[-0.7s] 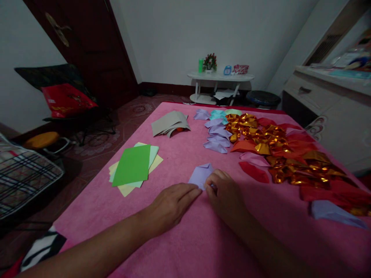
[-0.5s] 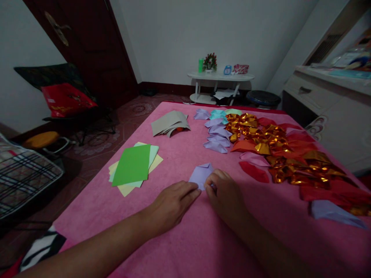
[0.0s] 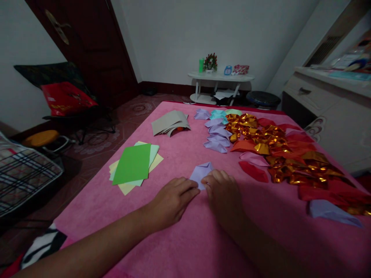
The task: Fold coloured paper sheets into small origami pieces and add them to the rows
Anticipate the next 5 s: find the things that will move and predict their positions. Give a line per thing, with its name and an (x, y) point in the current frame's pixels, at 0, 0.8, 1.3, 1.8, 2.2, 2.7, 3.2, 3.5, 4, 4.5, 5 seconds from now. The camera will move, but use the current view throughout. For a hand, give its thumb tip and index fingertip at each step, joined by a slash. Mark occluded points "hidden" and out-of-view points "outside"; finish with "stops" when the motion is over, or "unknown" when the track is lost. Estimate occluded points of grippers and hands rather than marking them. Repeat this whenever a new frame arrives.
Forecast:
lavender origami paper: (201, 175) (204, 174) (196, 183) stops
left hand: (192, 198)/(203, 191) (193, 184)/(197, 184) (193, 198)/(197, 198) (194, 193)/(194, 196) (193, 192)/(192, 196) (197, 191)/(200, 185) (196, 191)/(201, 192) (191, 185)/(198, 184) (179, 174)/(194, 167) (184, 175)/(192, 176) (185, 181)/(195, 178)
right hand: (207, 184)/(203, 185) (208, 191)/(201, 191) (209, 193)/(202, 196) (208, 195)/(204, 201) (208, 195)/(203, 200) (208, 196)/(204, 201) (204, 196)/(201, 193) (200, 199)/(200, 201) (205, 198)/(201, 202) (207, 198)/(201, 200) (209, 196)/(203, 200)

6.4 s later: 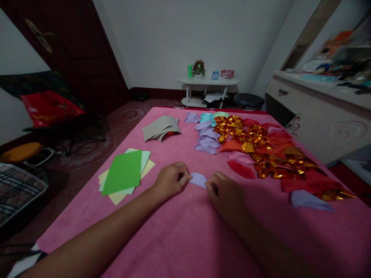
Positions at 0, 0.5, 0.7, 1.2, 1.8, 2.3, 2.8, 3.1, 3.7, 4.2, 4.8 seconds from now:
left hand: (191, 177)/(187, 182) (190, 177)/(187, 180) (191, 178)/(187, 181) (198, 182)/(195, 180) (193, 175)/(191, 178) (192, 175)/(191, 174) (199, 184)/(196, 180) (198, 183)/(198, 185) (193, 176)/(192, 170) (188, 171)/(191, 173) (191, 177)/(194, 178)
right hand: (210, 183)/(212, 191) (209, 181)/(211, 185) (207, 182)/(206, 178) (205, 177)/(208, 182) (206, 180)/(206, 178) (204, 182)/(209, 187) (205, 179)/(204, 179) (205, 179)/(206, 189) (205, 179)/(207, 191) (209, 176)/(210, 192) (207, 176)/(205, 175)

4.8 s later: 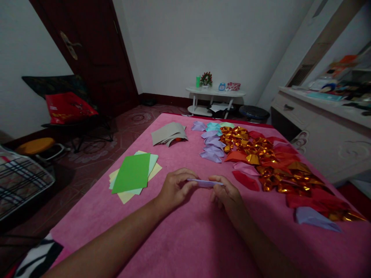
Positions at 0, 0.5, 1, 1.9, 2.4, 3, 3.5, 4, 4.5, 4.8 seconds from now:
lavender origami paper: (205, 183) (207, 185) (203, 186) (200, 193) (201, 197) (201, 196) (199, 194) (198, 194) (202, 188) (204, 186)
left hand: (198, 183)/(200, 185) (207, 190)/(200, 186) (198, 179)/(197, 186) (199, 182)/(195, 194) (199, 182)/(197, 194) (199, 181)/(195, 194) (198, 181)/(195, 193) (198, 181)/(193, 193) (199, 184)/(200, 188) (206, 190)/(202, 183)
right hand: (213, 184)/(210, 182) (208, 189)/(214, 194) (215, 184)/(208, 199) (204, 197)/(203, 209) (207, 193)/(212, 210) (208, 193)/(209, 211) (207, 199)/(200, 209) (204, 202)/(201, 210) (205, 194)/(200, 189) (213, 190)/(210, 191)

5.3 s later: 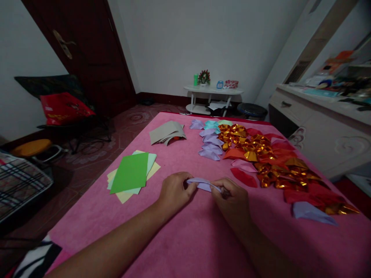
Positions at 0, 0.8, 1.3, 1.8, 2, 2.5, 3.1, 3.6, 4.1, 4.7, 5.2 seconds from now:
lavender origami paper: (203, 185) (203, 186) (203, 189) (203, 190) (203, 189) (204, 187) (204, 156) hidden hidden hidden hidden
left hand: (194, 183)/(194, 186) (196, 181)/(189, 189) (199, 185)/(191, 196) (198, 183)/(189, 199) (197, 181)/(189, 197) (196, 179)/(191, 195) (189, 169)/(194, 183) (191, 170)/(195, 186) (195, 175)/(195, 187) (172, 191)/(170, 178) (137, 181)/(138, 178)
right hand: (214, 187)/(212, 190) (213, 187)/(216, 198) (213, 186)/(216, 198) (212, 186)/(214, 202) (212, 185)/(217, 202) (214, 184)/(218, 200) (213, 158)/(217, 171) (200, 123)/(201, 121) (195, 157)/(191, 155) (201, 186)/(196, 186) (201, 186)/(196, 186)

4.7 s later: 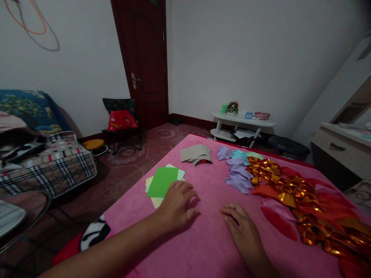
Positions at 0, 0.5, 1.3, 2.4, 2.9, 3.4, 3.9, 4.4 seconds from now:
bright green paper sheet: (162, 181) (166, 178) (218, 216) (215, 208) (215, 208) (214, 207) (215, 213) (214, 211)
pale mint paper sheets: (181, 175) (181, 175) (181, 175) (165, 178) (166, 181) stops
left hand: (200, 211)/(199, 198) (168, 192)/(169, 190) (217, 249)/(214, 226) (160, 180)/(158, 187) (160, 182)/(161, 188) (186, 211)/(193, 191) (209, 219)/(205, 223) (211, 219)/(206, 210)
right hand: (227, 216)/(221, 215) (226, 216)/(221, 214) (237, 229)/(225, 223) (229, 220)/(226, 223) (229, 220)/(226, 223) (229, 221)/(226, 225) (229, 220)/(230, 230) (227, 213)/(232, 221)

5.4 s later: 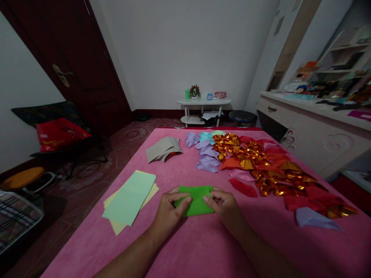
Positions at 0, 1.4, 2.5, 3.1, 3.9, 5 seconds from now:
bright green paper sheet: (196, 200) (198, 198) (199, 198) (200, 198) (200, 199) (200, 207)
left hand: (192, 197)/(194, 205) (187, 194)/(190, 198) (186, 194)/(187, 197) (186, 195)/(187, 199) (186, 194)/(183, 204) (186, 202)/(190, 201)
right hand: (205, 197)/(215, 208) (210, 192)/(215, 199) (212, 190)/(217, 196) (213, 189)/(218, 194) (212, 190)/(217, 196) (210, 197)/(212, 197)

